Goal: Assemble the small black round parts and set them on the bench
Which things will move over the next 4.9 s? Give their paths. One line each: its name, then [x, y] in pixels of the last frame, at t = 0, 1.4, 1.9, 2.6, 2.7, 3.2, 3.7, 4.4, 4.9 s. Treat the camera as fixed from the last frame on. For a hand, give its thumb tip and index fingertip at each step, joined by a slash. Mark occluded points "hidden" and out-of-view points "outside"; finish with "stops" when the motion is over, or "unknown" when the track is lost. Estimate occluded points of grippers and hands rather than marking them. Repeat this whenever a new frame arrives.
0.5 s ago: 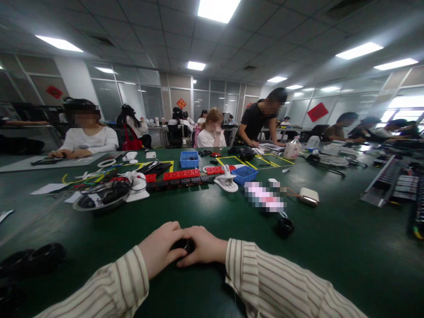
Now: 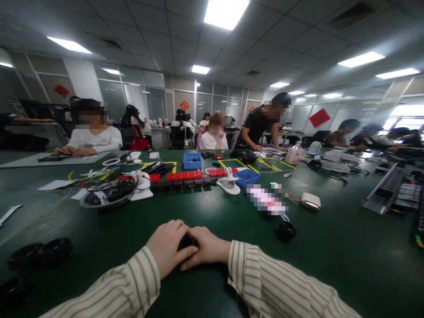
left hand: [194, 245]/[190, 239] [190, 252]/[193, 243] [191, 244]/[193, 237] [191, 244]/[185, 241] [192, 243]/[187, 240] [188, 248]/[192, 242] [194, 248]/[189, 240] [193, 247]/[184, 242] [187, 254]/[199, 241]
right hand: [182, 271]/[177, 240] [182, 269]/[178, 246] [186, 268]/[177, 240] [179, 267]/[183, 243] [180, 269]/[179, 241] [186, 266]/[182, 248] [180, 271]/[177, 240] [177, 274]/[182, 245] [189, 269]/[181, 248]

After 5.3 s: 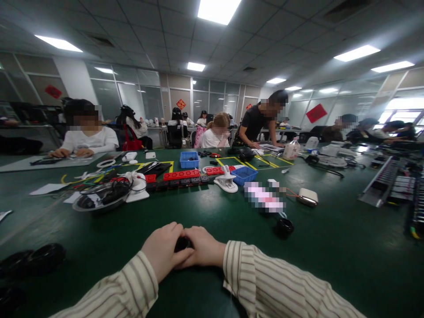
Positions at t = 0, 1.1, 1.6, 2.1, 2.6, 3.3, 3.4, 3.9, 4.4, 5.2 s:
left hand: [189, 247]/[182, 242] [190, 249]/[187, 240] [177, 249]/[192, 241] [184, 252]/[183, 241] [185, 251]/[187, 241] [182, 253]/[193, 244] [185, 251]/[190, 242] [188, 254]/[189, 241] [182, 250]/[187, 242] [180, 255]/[189, 243]
right hand: [175, 272]/[176, 244] [177, 271]/[174, 239] [183, 269]/[180, 251] [181, 274]/[176, 243] [177, 271]/[176, 244] [182, 268]/[180, 250] [180, 269]/[180, 248] [185, 267]/[174, 247] [180, 268]/[180, 244] [177, 273]/[180, 245]

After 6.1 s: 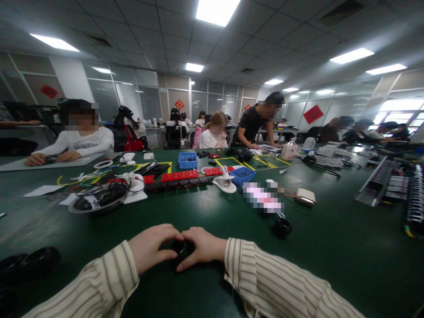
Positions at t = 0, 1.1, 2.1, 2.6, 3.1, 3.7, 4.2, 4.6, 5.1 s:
black plastic ring nut: [182, 246] [183, 242] [184, 244] [183, 245] [181, 244] [180, 243] [184, 236] [183, 240] [199, 216]
left hand: [175, 254]/[183, 244] [185, 247]/[181, 241] [182, 246]/[184, 243] [178, 248]/[187, 240] [179, 251]/[183, 243] [167, 268]/[173, 221] [177, 257]/[180, 237] [179, 257]/[181, 240] [179, 260]/[181, 232]
right hand: [178, 274]/[178, 248] [175, 272]/[179, 244] [175, 269]/[179, 249] [181, 269]/[176, 247] [177, 270]/[182, 248] [173, 262]/[174, 237] [179, 251]/[179, 232] [176, 254]/[177, 235] [196, 222]/[200, 215]

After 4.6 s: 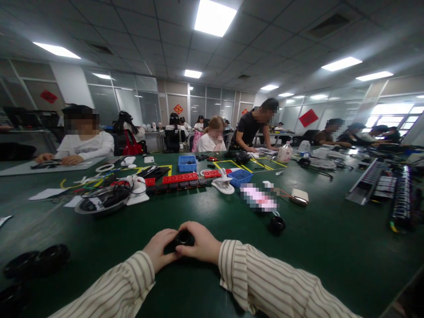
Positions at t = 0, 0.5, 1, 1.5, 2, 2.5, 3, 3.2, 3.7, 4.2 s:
black threaded round plastic body: [181, 246] [180, 244] [181, 243] [212, 296] [305, 234] [288, 221] stops
black plastic ring nut: [184, 238] [199, 216] [197, 228] [196, 227] [196, 227] [196, 227] [196, 227] [220, 224] [272, 219] [323, 214]
left hand: [181, 253]/[182, 238] [181, 256]/[182, 230] [176, 264]/[178, 227] [176, 265]/[178, 229] [175, 261]/[177, 229] stops
right hand: [178, 249]/[180, 232] [196, 220]/[200, 214] [187, 232]/[191, 225] [206, 303]/[197, 300] [297, 237]/[296, 230] [307, 222]/[301, 214] [183, 237]/[183, 221] [185, 240]/[182, 237] [301, 262]/[302, 264] [318, 209]/[318, 208]

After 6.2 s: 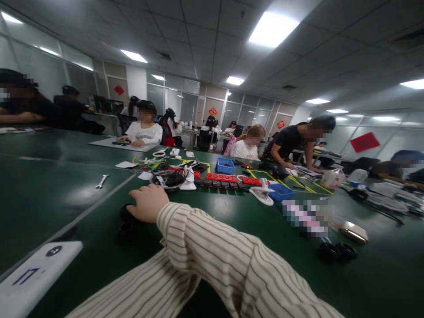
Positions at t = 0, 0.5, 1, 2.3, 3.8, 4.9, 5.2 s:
black round fitting with nut: [129, 214] [141, 209] [184, 204] [225, 250] [227, 252] [223, 257] [231, 263]
right hand: [125, 209]/[134, 198] [135, 201]/[138, 194] [183, 203]/[182, 197] [232, 254]/[227, 240] [228, 255]/[230, 240] [236, 264]/[231, 259] [240, 264]/[231, 249]

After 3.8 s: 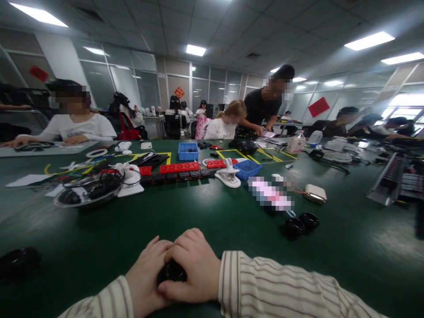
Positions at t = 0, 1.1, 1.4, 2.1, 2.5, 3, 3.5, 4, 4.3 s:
black round fitting with nut: [172, 275] [163, 287] [171, 295] [162, 280] [172, 278] [173, 294] [169, 289] [173, 282] [171, 290]
left hand: [175, 293]/[180, 256] [172, 294]/[183, 263] [176, 308]/[186, 256] [172, 294]/[182, 264] [173, 295]/[180, 262] [175, 300]/[184, 253] [169, 292]/[182, 263] [176, 298]/[183, 257] [172, 295]/[180, 273]
right hand: [158, 294]/[168, 263] [169, 305]/[162, 299] [163, 317]/[156, 289] outside [158, 296]/[167, 267] [163, 311]/[157, 289] [168, 299]/[162, 291] [153, 312]/[166, 269] [167, 300]/[165, 292]

